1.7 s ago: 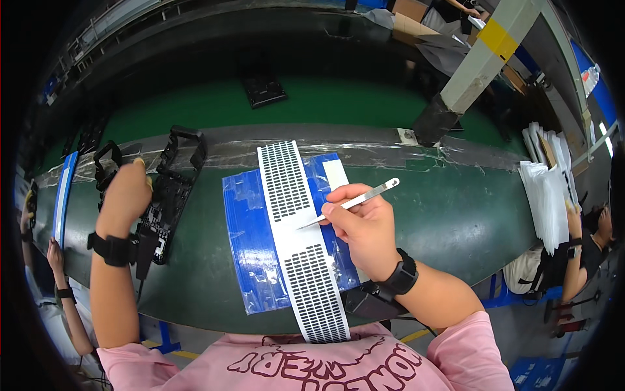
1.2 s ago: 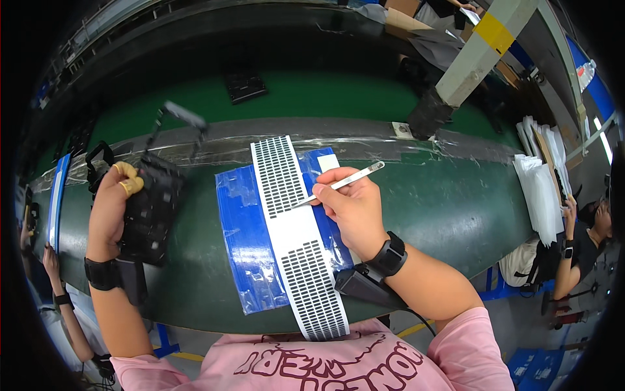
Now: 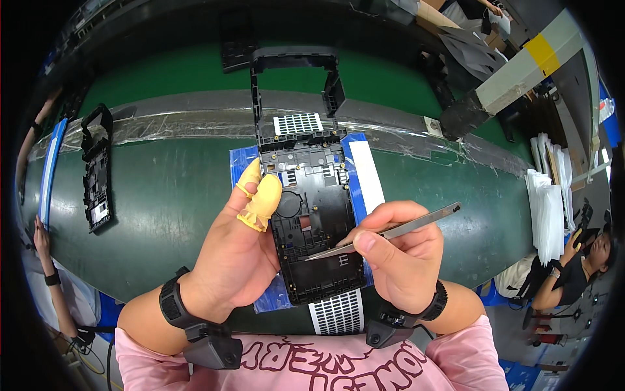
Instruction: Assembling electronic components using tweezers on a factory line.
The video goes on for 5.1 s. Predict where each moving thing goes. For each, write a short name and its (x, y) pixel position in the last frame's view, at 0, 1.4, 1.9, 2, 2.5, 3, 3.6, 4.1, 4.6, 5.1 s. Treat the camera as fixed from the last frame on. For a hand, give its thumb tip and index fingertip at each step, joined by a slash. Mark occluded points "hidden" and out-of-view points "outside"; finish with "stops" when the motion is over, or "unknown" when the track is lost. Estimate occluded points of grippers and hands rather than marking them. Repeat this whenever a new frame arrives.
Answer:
metal tweezers: (383, 235) (357, 183) (398, 204) (391, 224) (378, 226) (376, 224) (446, 188) (444, 171) (404, 174) (391, 174)
black plastic housing: (305, 191) (208, 135) (258, 172) (292, 196) (295, 193) (290, 193) (315, 192) (265, 31) stops
black plastic housing: (437, 83) (437, 83) (437, 83) (437, 83) (437, 83) (437, 83) (437, 83) (437, 83) outside (274, 144)
left hand: (267, 175)/(288, 156) (160, 129)/(186, 111) (235, 156)/(264, 137) (261, 173)/(287, 157) (265, 180)/(298, 167) (269, 189)/(293, 161) (298, 217)/(298, 155) (332, 50)/(315, 40) (288, 14)/(283, 13) (214, 120)/(240, 113)
right hand: (363, 243)/(366, 219) (338, 186)/(338, 174) (389, 205)/(393, 185) (381, 227)/(386, 201) (364, 234)/(369, 209) (361, 232)/(366, 205) (444, 184)/(447, 165) (428, 165)/(431, 153) (388, 175)/(392, 162) (370, 173)/(372, 164)

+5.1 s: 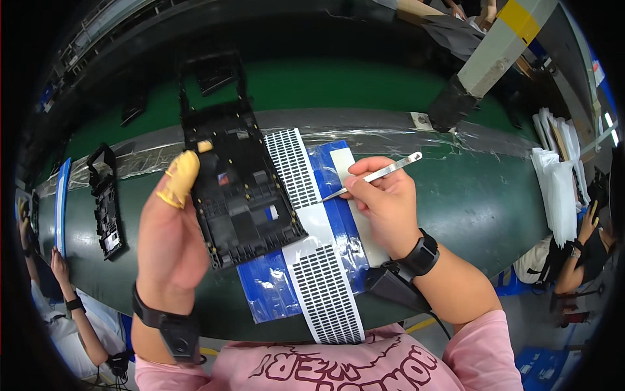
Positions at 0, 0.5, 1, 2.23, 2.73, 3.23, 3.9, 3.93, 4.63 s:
metal tweezers: (371, 178) (373, 188) (365, 236) (358, 179) (361, 178) (353, 226) stops
black plastic housing: (234, 171) (214, 178) (265, 202) (158, 168) (179, 177) (264, 214) stops
left hand: (184, 157)/(208, 145) (212, 190)/(211, 161) (256, 219)/(257, 179) (125, 177)/(149, 142) (164, 169)/(181, 149) (245, 207)/(270, 187) (246, 213)/(271, 188) stops
right hand: (349, 180)/(351, 170) (360, 190)/(360, 176) (349, 245)/(352, 220) (336, 181)/(338, 170) (342, 180)/(342, 171) (338, 233)/(341, 210) (341, 234)/(344, 210) stops

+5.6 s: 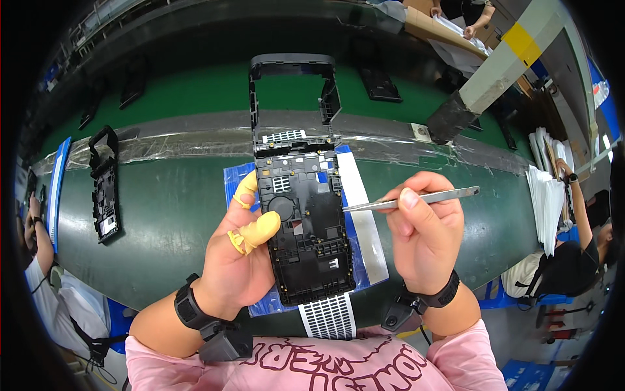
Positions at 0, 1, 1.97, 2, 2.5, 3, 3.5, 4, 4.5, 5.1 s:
metal tweezers: (412, 200) (372, 200) (396, 200) (404, 201) (370, 233) (367, 234) (373, 234) (356, 190) (356, 184) (365, 228)
black plastic housing: (303, 191) (146, 86) stops
black plastic housing: (105, 188) (104, 185) (165, 156) (185, 159) (301, 187) (293, 192) (293, 188) (201, 147) (216, 156) (287, 206)
left hand: (278, 214)/(283, 165) (90, 157)/(79, 146) (130, 173)/(136, 158) (151, 173)/(160, 156) (285, 208)/(276, 166) (280, 213)/(267, 171) (300, 252)/(269, 168) (137, 160)/(161, 122) (171, 149)/(192, 127) (261, 204)/(281, 179)
right hand: (409, 198)/(410, 179) (351, 204)/(354, 189) (386, 197)/(387, 179) (401, 201)/(404, 181) (354, 239)/(360, 216) (353, 241)/(355, 217) (353, 240)/(357, 215) (336, 192)/(337, 183) (339, 185)/(342, 173) (350, 233)/(355, 210)

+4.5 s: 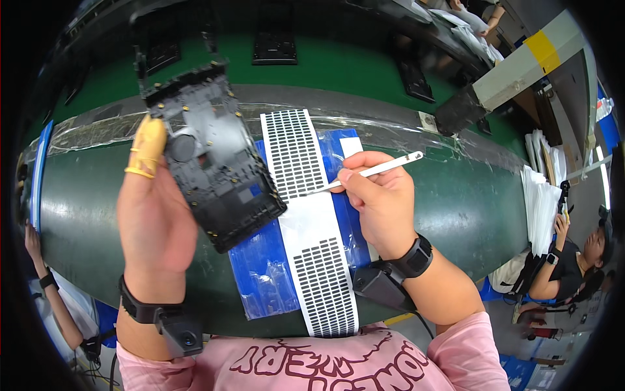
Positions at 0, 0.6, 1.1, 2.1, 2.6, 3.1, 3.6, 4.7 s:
metal tweezers: (363, 174) (382, 228) (379, 227) (449, 182) (417, 182) (359, 174) (355, 173) (371, 224)
black plastic housing: (205, 137) (301, 206) (295, 203) (261, 82) (276, 43) stops
black plastic housing: (274, 40) (274, 40) (274, 40) (274, 40) (202, 49) (157, 52) (219, 121) (290, 188)
left hand: (151, 129)/(177, 103) (262, 198)/(283, 167) (264, 196)/(280, 165) (256, 87)/(270, 65) (190, 41)/(180, 44) (134, 46)/(151, 43) (170, 122)/(183, 91) (268, 204)/(270, 159)
right hand: (345, 174)/(347, 161) (366, 233)/(372, 207) (362, 232)/(368, 206) (454, 178)/(453, 160) (402, 181)/(402, 168) (335, 178)/(337, 165) (333, 178)/(334, 168) (353, 236)/(354, 207)

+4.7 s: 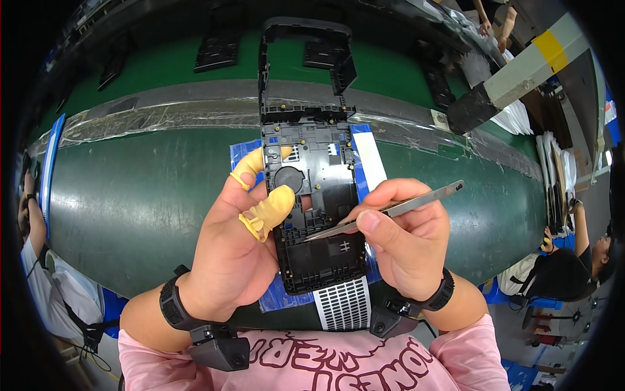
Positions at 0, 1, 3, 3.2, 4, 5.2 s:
metal tweezers: (386, 213) (360, 173) (383, 208) (383, 206) (391, 200) (394, 171)
black plastic housing: (312, 171) (220, 127) (300, 185) (301, 185) (301, 185) (256, 30)
black plastic housing: (321, 47) (321, 47) (321, 47) (321, 47) (321, 47) (193, 25)
left hand: (288, 190)/(290, 148) (171, 123)/(197, 106) (269, 177)/(298, 157) unknown
right hand: (369, 224)/(370, 196) (342, 177)/(342, 165) (366, 211)/(371, 190) (366, 207)/(372, 190) (383, 198)/(383, 180) (375, 173)/(376, 164)

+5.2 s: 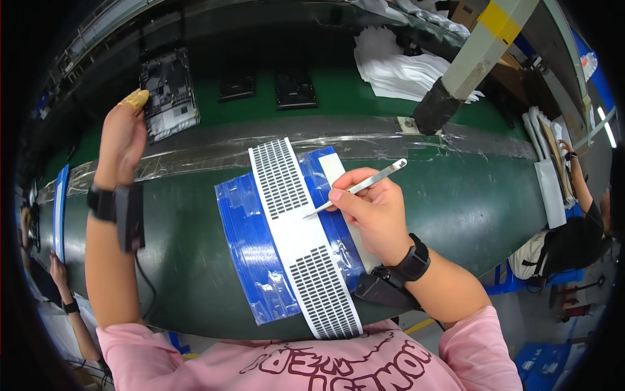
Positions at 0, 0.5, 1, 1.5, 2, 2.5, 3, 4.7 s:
metal tweezers: (355, 189) (326, 192) (326, 194) (347, 220) (338, 234) (337, 233) (354, 187) (334, 225)
black plastic housing: (168, 83) (187, 174) (188, 175) (249, 196) (264, 200) (262, 201) (198, 171) (271, 215)
left hand: (136, 96)/(143, 88) (154, 197)/(161, 160) (158, 197)/(156, 162) (224, 219)/(226, 175) (243, 238)/(241, 185) (242, 239)/(236, 185) (203, 218)/(169, 155) (231, 223)/(248, 196)
right hand: (336, 194)/(338, 186) (305, 199)/(307, 192) (307, 201)/(307, 193) (332, 226)/(334, 208) (323, 243)/(324, 221) (321, 242)/(321, 222) (335, 192)/(336, 181) (318, 230)/(321, 211)

